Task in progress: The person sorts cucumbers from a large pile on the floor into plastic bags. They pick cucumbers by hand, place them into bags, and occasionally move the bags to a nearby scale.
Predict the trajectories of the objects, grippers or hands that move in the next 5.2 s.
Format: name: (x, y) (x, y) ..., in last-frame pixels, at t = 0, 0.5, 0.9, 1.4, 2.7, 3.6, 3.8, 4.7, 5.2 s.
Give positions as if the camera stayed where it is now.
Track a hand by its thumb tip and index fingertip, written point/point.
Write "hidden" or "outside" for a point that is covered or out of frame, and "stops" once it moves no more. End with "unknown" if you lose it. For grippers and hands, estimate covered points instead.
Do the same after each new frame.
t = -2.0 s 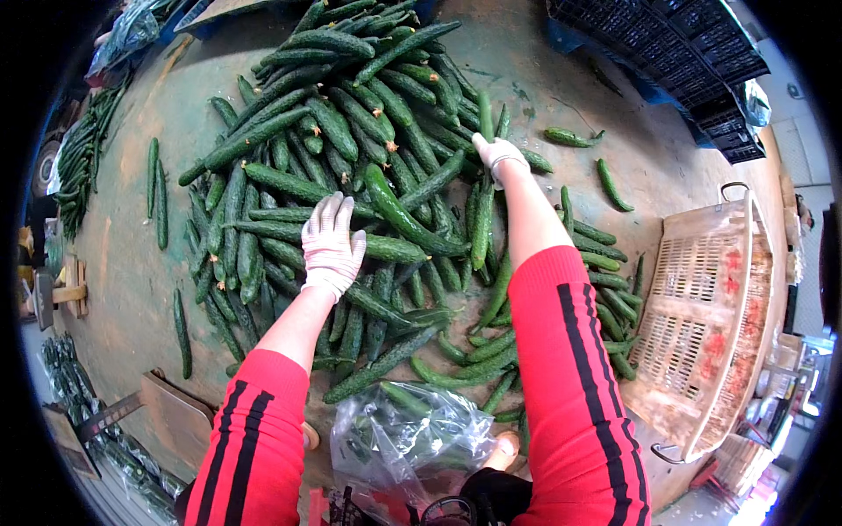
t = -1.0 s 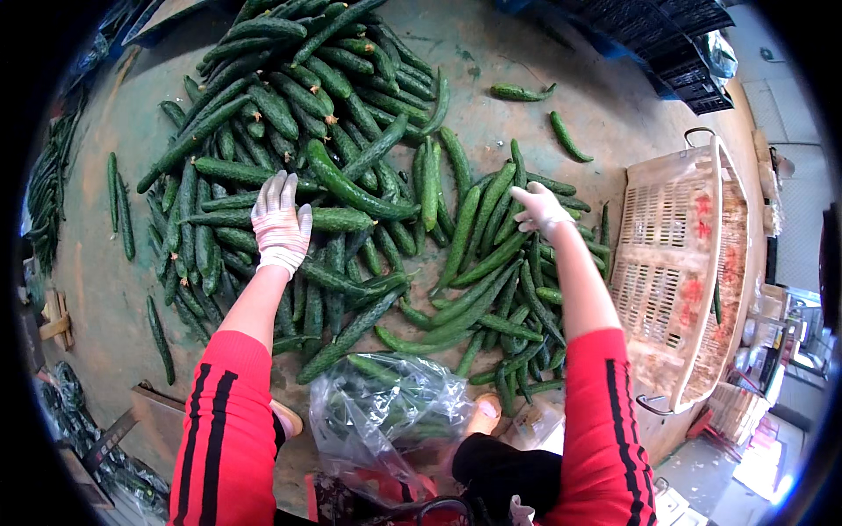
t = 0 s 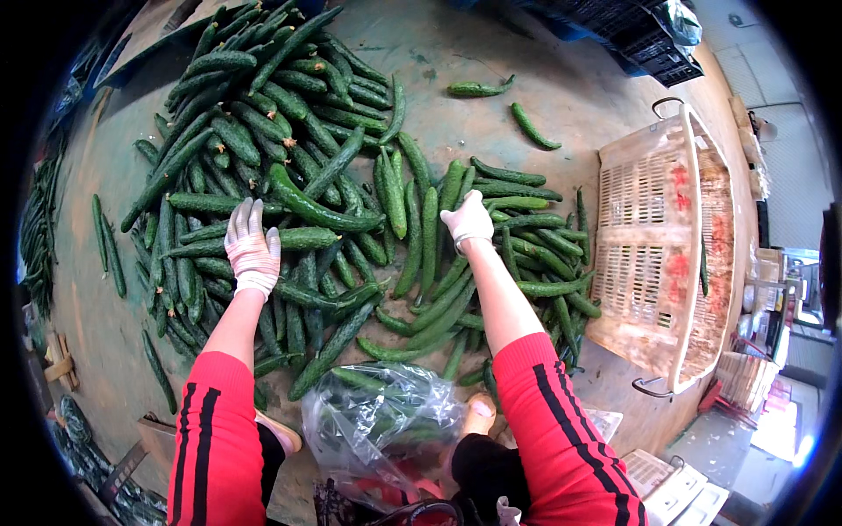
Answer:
curved light green cucumber: (516, 203) (494, 206) (437, 272) (393, 280) stops
large thick cucumber: hidden hidden hidden hidden (415, 242) (415, 242) (415, 242) (425, 358) (426, 334)
long light green cucumber: hidden hidden (527, 234) (519, 227) (495, 244) stops
right hand: (442, 213)/(469, 200) (528, 191)/(543, 189) (446, 291)/(447, 262) (548, 230)/(548, 211) (453, 317)/(462, 275) (445, 290)/(442, 282) (454, 298)/(451, 294) (445, 305)/(437, 301) (475, 367)/(464, 341)

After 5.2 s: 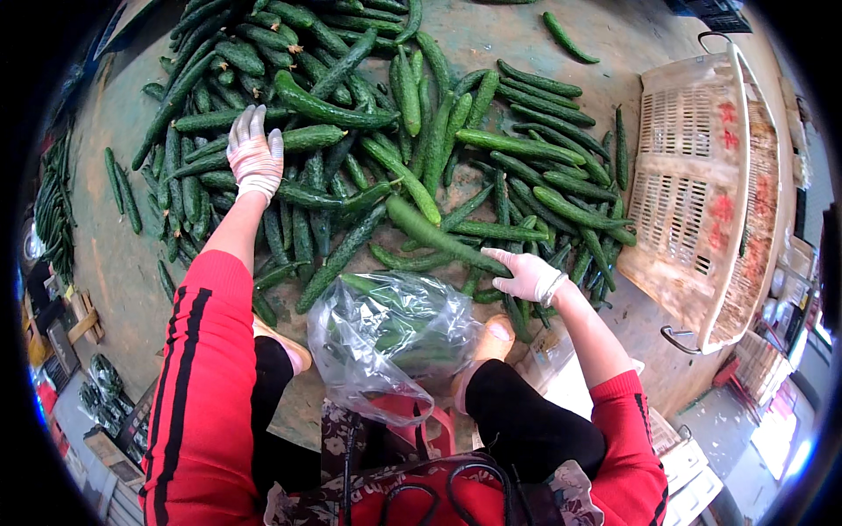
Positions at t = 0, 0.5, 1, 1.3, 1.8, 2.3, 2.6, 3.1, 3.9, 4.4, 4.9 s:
large thick cucumber: (441, 238) (506, 166) (694, 179) hidden hidden hidden hidden hidden hidden hidden hidden
long light green cucumber: (520, 145) (520, 145) (520, 145) (520, 145) (520, 145) (520, 145) (520, 145) (520, 145) (520, 145) (508, 145) (508, 186)
slender dark cucumber: hidden hidden hidden hidden (401, 232) (406, 247) (426, 251) (788, 211) hidden hidden hidden
bunch of green cucumbers: hidden hidden hidden hidden hidden hidden (571, 206) (571, 206) (466, 176) (459, 207) (459, 207)
right hand: (496, 284)/(486, 253) (514, 255)/(524, 226) (682, 230)/(673, 213) (531, 234)/(521, 224) (445, 246)/(447, 239) (448, 250)/(449, 243) (460, 270)/(466, 260) (642, 213)/(650, 180) (473, 203)/(499, 176) (537, 176)/(554, 154) (531, 232)/(536, 218)

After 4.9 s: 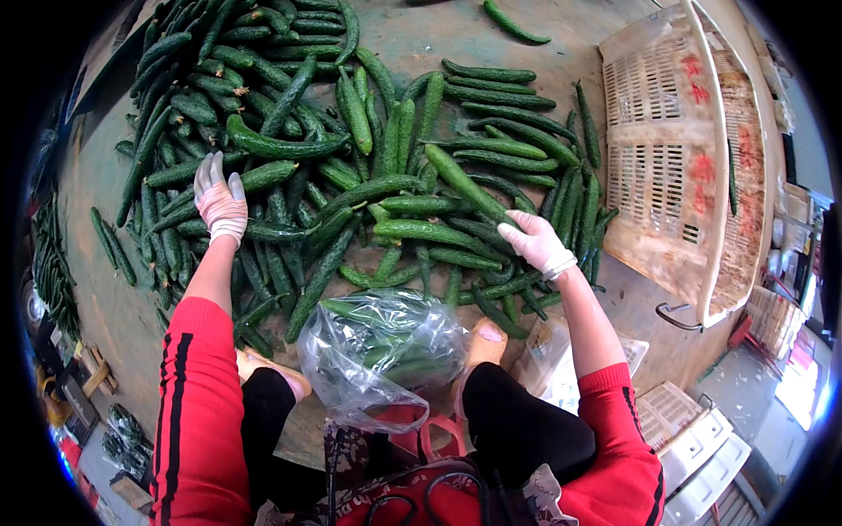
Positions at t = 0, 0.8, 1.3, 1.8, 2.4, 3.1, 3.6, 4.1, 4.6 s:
long light green cucumber: (467, 187) (475, 168) stops
bunch of green cucumbers: (424, 217) (419, 202) (427, 200) (427, 200) (427, 200) hidden hidden hidden hidden
long tapered cucumber: hidden hidden (530, 219) (530, 219) (505, 145) (468, 181) (468, 181) hidden hidden
pair of dark cucumbers: hidden hidden hidden (511, 153) (511, 153) (511, 153) (522, 146) (648, 150) (737, 168)
long dark cucumber: hidden hidden hidden (529, 135) (529, 135) (529, 134) (521, 117) (521, 117) (503, 116)
right hand: (500, 229)/(505, 213) (442, 226)/(439, 199) (426, 212)/(429, 204) (750, 206)/(741, 175) (514, 193)/(529, 165) (524, 188)/(537, 175) (557, 169)/(561, 140) (630, 188)/(625, 176) (533, 133)/(545, 98)

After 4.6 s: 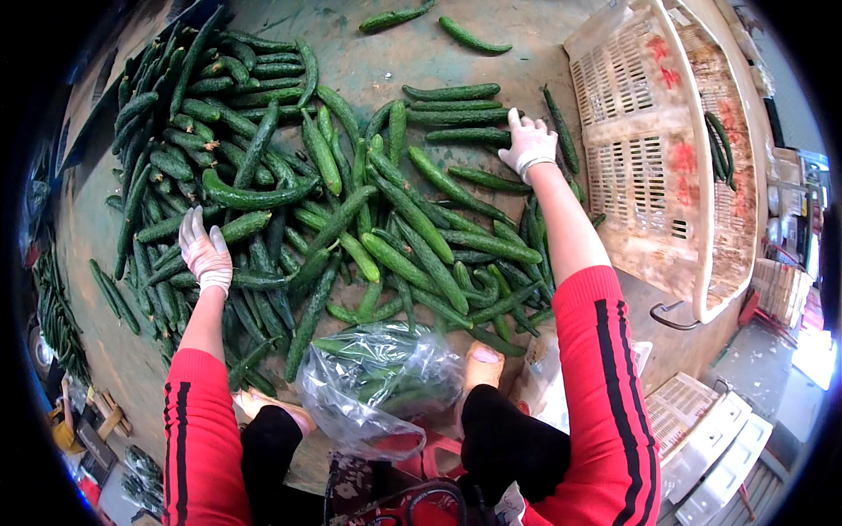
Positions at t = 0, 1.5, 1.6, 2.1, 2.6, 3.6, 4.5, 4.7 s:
long light green cucumber: (454, 188) (454, 188) (454, 188) (454, 188) (451, 190) (504, 150) stops
small green cucumber: (489, 180) (489, 180) (486, 181) (629, 131) hidden hidden hidden hidden
medium green cucumber: hidden hidden hidden hidden hidden (525, 171) (485, 173) (482, 163)
right hand: (507, 148)/(515, 110) (543, 177)/(542, 162) (517, 191)/(515, 175) (648, 144)/(624, 140) (483, 212)/(483, 199) (527, 165)/(524, 164) (546, 189)/(578, 152) (520, 255)/(533, 244)

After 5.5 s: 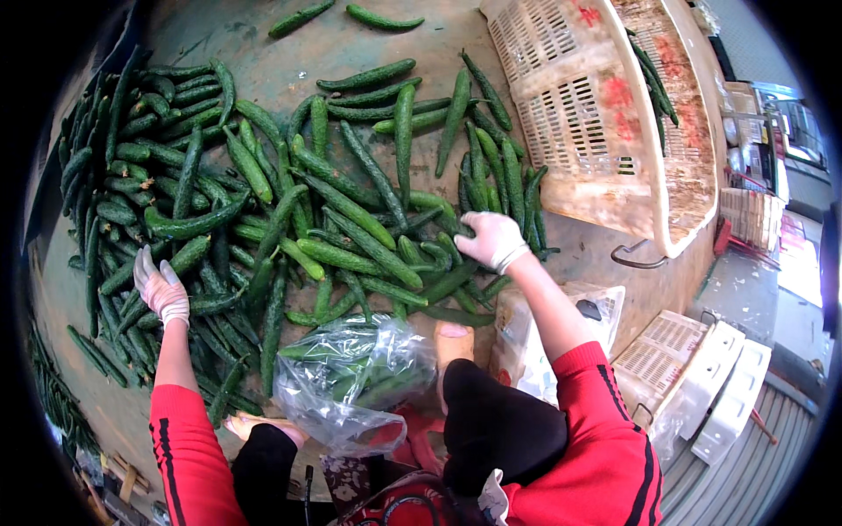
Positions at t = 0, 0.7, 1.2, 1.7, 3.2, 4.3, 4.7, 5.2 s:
thick green cucumber: hidden (465, 161) (339, 169) stops
dark green cucumber: hidden hidden hidden hidden hidden (481, 157) (472, 157) (711, 84)
right hand: (459, 239)/(466, 222) (452, 209)/(478, 187) (487, 168)/(491, 157) (607, 118)/(592, 108) (536, 96)/(528, 101) (482, 197)/(495, 180) (471, 175)/(484, 165) (666, 103)/(645, 83)

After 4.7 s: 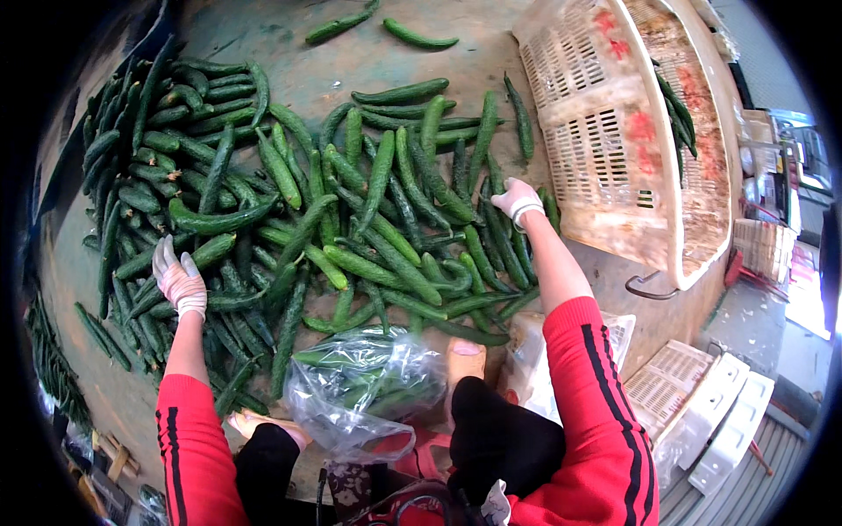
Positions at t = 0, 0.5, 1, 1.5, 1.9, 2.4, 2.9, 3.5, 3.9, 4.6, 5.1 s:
dark green cucumber: (497, 179) (730, 121) hidden hidden hidden hidden hidden hidden hidden hidden hidden
long green cucumber: hidden (502, 240) (509, 220) (390, 109) stops
long curved cucumber: hidden hidden (479, 305) (467, 308) (470, 171) (405, 133) stops
long dark cucumber: hidden (468, 333) (468, 333) (468, 333) (468, 333) (464, 333) (415, 165) stops
green cucumber: hidden hidden hidden hidden hidden (554, 223) (554, 223) (554, 228) (566, 221) (472, 193) (472, 197)
right hand: (495, 197)/(508, 188) (687, 138)/(668, 118) (499, 204)/(500, 184) (491, 317)/(500, 299) (526, 267)/(529, 250) (481, 354)/(484, 332) (538, 297)/(534, 286) (544, 265)/(563, 250) (538, 261)/(542, 251) (492, 239)/(489, 226) (518, 265)/(547, 230)

